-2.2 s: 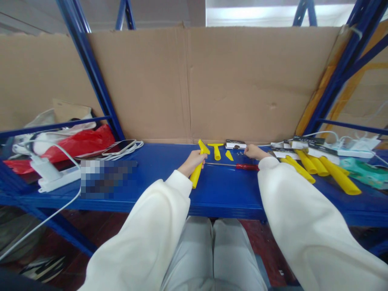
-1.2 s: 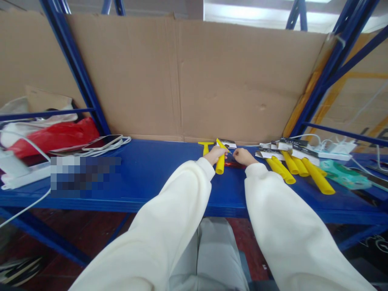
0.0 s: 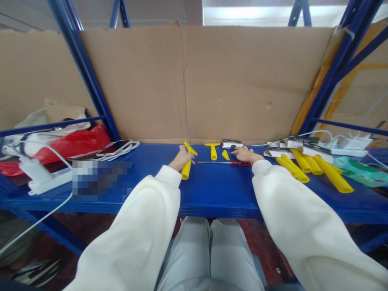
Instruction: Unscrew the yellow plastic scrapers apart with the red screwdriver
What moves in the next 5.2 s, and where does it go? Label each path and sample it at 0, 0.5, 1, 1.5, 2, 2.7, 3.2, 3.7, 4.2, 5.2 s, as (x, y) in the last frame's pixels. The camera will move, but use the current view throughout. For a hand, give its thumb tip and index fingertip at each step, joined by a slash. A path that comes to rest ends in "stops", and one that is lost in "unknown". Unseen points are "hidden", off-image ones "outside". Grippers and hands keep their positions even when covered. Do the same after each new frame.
red-handled screwdriver: (227, 162) (227, 162) (227, 162) (225, 152) (225, 152) (226, 153) stops
left hand: (193, 154)/(188, 147) (194, 155)/(191, 147) (195, 155)/(192, 146) (196, 156)/(195, 148) stops
right hand: (236, 155)/(228, 153) (235, 150)/(233, 152) (232, 165)/(234, 162) (232, 157)/(234, 155) (231, 157)/(234, 156) (232, 157)/(235, 156) (233, 155)/(234, 155) (233, 158)/(234, 157) stops

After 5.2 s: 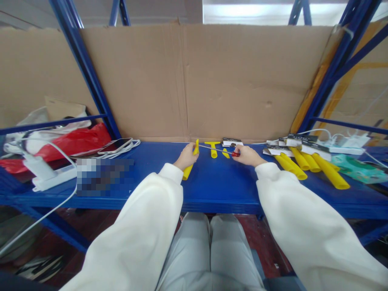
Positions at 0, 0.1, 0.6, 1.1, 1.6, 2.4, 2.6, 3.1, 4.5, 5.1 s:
red-handled screwdriver: (227, 152) (227, 152) (227, 152) (227, 152) (227, 152) (228, 152) (227, 153) (230, 158) (227, 163) (227, 163)
right hand: (234, 156)/(235, 155) (233, 157)/(235, 156) (231, 157)/(236, 156) (234, 156)/(235, 155) (232, 156)/(235, 155) (234, 156)/(235, 156) (234, 158)/(236, 157) (233, 163)/(238, 160) (202, 147)/(202, 148) (227, 145)/(224, 147)

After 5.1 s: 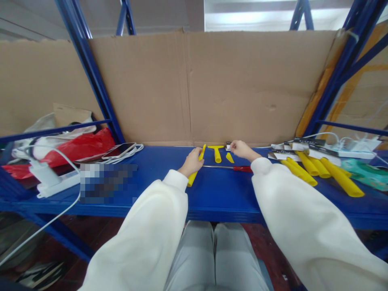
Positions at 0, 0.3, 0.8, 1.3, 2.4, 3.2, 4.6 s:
yellow plastic scraper: (196, 167) (197, 165) (229, 160) (234, 158) (201, 162) stops
left hand: (203, 160)/(204, 151) (204, 157)/(205, 149) (237, 153)/(236, 148) (240, 150)/(240, 149) (206, 161)/(220, 157) stops
right hand: (231, 150)/(228, 151) (249, 156)/(246, 158) (250, 152)/(247, 153) (251, 152)/(248, 153) (224, 158)/(225, 161) unknown

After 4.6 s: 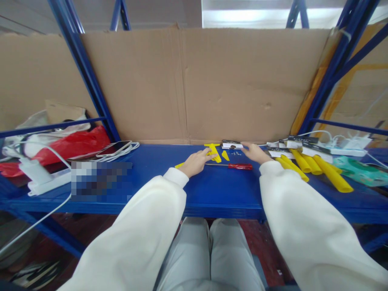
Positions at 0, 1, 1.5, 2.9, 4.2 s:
right hand: (241, 148)/(236, 144) (229, 153)/(229, 150) (225, 155)/(223, 157) unknown

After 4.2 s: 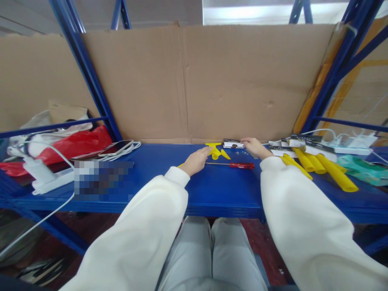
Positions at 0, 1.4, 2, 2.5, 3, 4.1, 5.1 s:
yellow plastic scraper: (199, 159) (208, 150) (210, 150) stops
yellow plastic scraper: (298, 167) (298, 167) (298, 167) (298, 167) hidden (221, 154) (215, 153)
black and white packaging card: (284, 151) (284, 151) (284, 151) (284, 151) hidden (213, 138) (209, 139)
left hand: (204, 157)/(213, 150) (211, 151)/(208, 151) (214, 151)/(213, 148) (206, 144)/(209, 142) (209, 149)/(213, 146) (216, 144)/(217, 143) (203, 136)/(206, 138)
right hand: (241, 142)/(235, 143) (237, 141)/(238, 141) (238, 141)/(237, 141) (278, 153)/(281, 149) unknown

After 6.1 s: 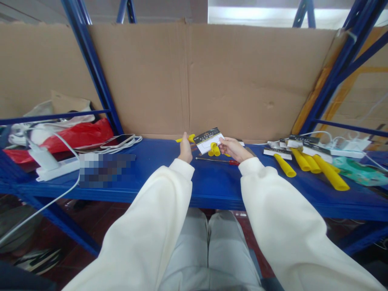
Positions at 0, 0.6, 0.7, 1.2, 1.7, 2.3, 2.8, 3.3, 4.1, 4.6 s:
yellow plastic scraper: (186, 145) (192, 147) (192, 151) (198, 155) (200, 154) (201, 155) (210, 152) stops
black and white packaging card: (209, 140) (221, 132) (227, 130) (234, 134) (231, 140) (231, 140) (235, 142) stops
left hand: (185, 131)/(192, 134) (189, 138)/(189, 135) (192, 139)/(190, 136) (200, 145)/(199, 139) (203, 146)/(202, 140) (205, 147)/(205, 140) (210, 141)/(211, 135) (201, 141)/(200, 136) (156, 142)/(143, 136) (198, 137)/(192, 128)
right hand: (213, 138)/(218, 143) (230, 133)/(232, 133) (235, 134)/(237, 131) (240, 132)/(241, 131) (237, 139)/(235, 138) (235, 136)/(235, 135) (208, 147)/(209, 147) (207, 148)/(205, 144) (211, 146)/(209, 142) (210, 146)/(211, 144)

